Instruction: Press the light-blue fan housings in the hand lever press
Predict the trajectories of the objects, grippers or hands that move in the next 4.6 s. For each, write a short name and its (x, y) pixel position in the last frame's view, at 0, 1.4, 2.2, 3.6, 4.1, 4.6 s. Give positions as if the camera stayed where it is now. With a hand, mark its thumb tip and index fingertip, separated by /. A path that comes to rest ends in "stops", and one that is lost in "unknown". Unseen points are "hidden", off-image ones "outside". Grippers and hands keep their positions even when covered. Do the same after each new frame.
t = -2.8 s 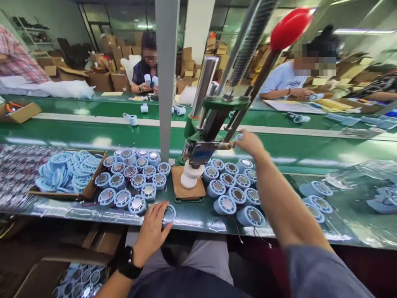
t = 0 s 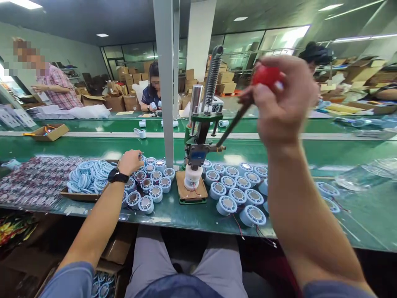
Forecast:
press lever with red knob: (245, 108) (234, 98) (234, 98) hidden (235, 183) (230, 102)
light-blue fan housing: (193, 180) (330, 227) stops
light-blue fan housing: (156, 194) (156, 194) (201, 218) (190, 178) (192, 180) (330, 207)
light-blue slotted ring: hidden (133, 175) (173, 213) (189, 174) hidden hidden
left hand: (145, 160)/(145, 158) (134, 182)/(134, 180) (171, 221)/(174, 202) (193, 180)/(189, 169) (193, 187)/(183, 168) (155, 222)/(158, 206)
right hand: (255, 95)/(258, 68) (312, 217)/(352, 211) (198, 223)/(199, 208) unknown

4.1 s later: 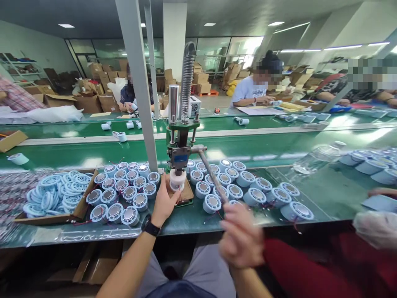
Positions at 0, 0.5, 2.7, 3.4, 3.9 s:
press lever with red knob: (217, 186) (207, 105) stops
light-blue fan housing: (177, 184) (295, 197) (295, 197) (295, 197) hidden
light-blue fan housing: (130, 217) (132, 220) hidden (178, 221) (170, 222)
light-blue slotted ring: hidden hidden (144, 224) (145, 226) (169, 219)
left hand: (178, 191)/(167, 173) (140, 237)/(143, 218) (146, 232)/(144, 223) (146, 231)/(141, 219) (168, 228)/(167, 204)
right hand: (235, 230)/(220, 224) (211, 103)/(218, 70) unknown

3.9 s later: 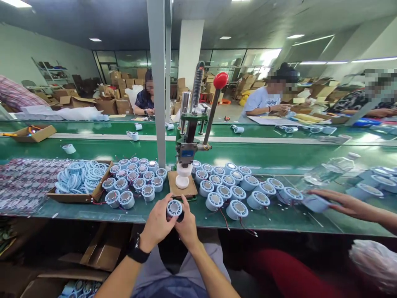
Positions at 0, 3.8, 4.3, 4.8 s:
light-blue fan housing: (148, 192) (148, 192) (148, 192) (172, 204)
light-blue slotted ring: hidden hidden (106, 162) (153, 209)
left hand: (173, 215)/(173, 194) (102, 176)/(103, 176) (110, 167)/(110, 166) (151, 212)/(151, 203)

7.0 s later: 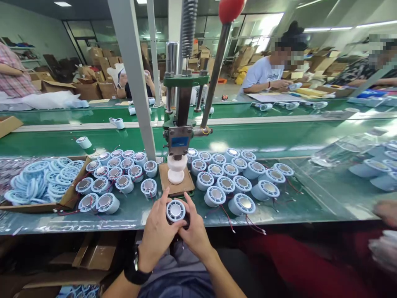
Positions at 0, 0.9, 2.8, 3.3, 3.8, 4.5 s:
press lever with red knob: (216, 68) (211, 75) (214, 71) stops
light-blue fan housing: (176, 213) (177, 210) (174, 174) (294, 210) (299, 199) (297, 196)
light-blue slotted ring: (176, 210) (177, 208) hidden (300, 210) (303, 197) (304, 193)
light-blue fan housing: (149, 188) (149, 188) (149, 188) (149, 188) (149, 188) (159, 212)
light-blue slotted ring: hidden hidden hidden (117, 223) (139, 211) (158, 208)
left hand: (177, 219)/(169, 188) (180, 215)/(173, 197) (71, 159)/(66, 156) (113, 212)/(119, 204) (139, 216)/(141, 202) (157, 217)/(158, 192)
right hand: (178, 222)/(183, 193) outside (166, 172)/(188, 154) (270, 205)/(317, 202) (278, 197)/(301, 179) (163, 219)/(161, 198)

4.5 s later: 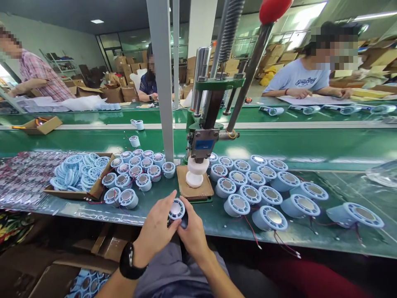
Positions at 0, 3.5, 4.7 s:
light-blue fan housing: (143, 181) (143, 181) (189, 212)
left hand: (175, 217)/(177, 193) (90, 171)/(92, 171) (176, 212)/(174, 190)

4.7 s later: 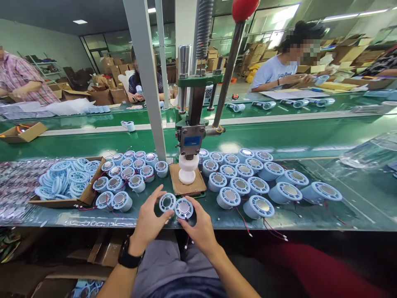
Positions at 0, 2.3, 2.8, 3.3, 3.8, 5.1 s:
press lever with red knob: (230, 66) (243, 64) (228, 67) stops
light-blue fan housing: (184, 209) (188, 172) (187, 171) (258, 214) (314, 189) (315, 187)
light-blue slotted ring: (167, 202) hidden hidden (265, 217) (319, 186) (320, 186)
light-blue fan housing: (122, 201) (132, 205) (164, 185) (164, 185) (164, 185) (172, 211)
light-blue slotted ring: hidden hidden hidden (72, 166) (153, 206) (172, 208)
left hand: (171, 210)/(168, 188) (138, 216)/(141, 203) (123, 181)/(128, 169) (80, 165)/(79, 171) (145, 206)/(144, 197) (172, 216)/(169, 191)
right hand: (182, 215)/(184, 198) outside (178, 173)/(197, 155) (246, 215)/(265, 202) (319, 185)/(332, 176) (178, 221)/(176, 195)

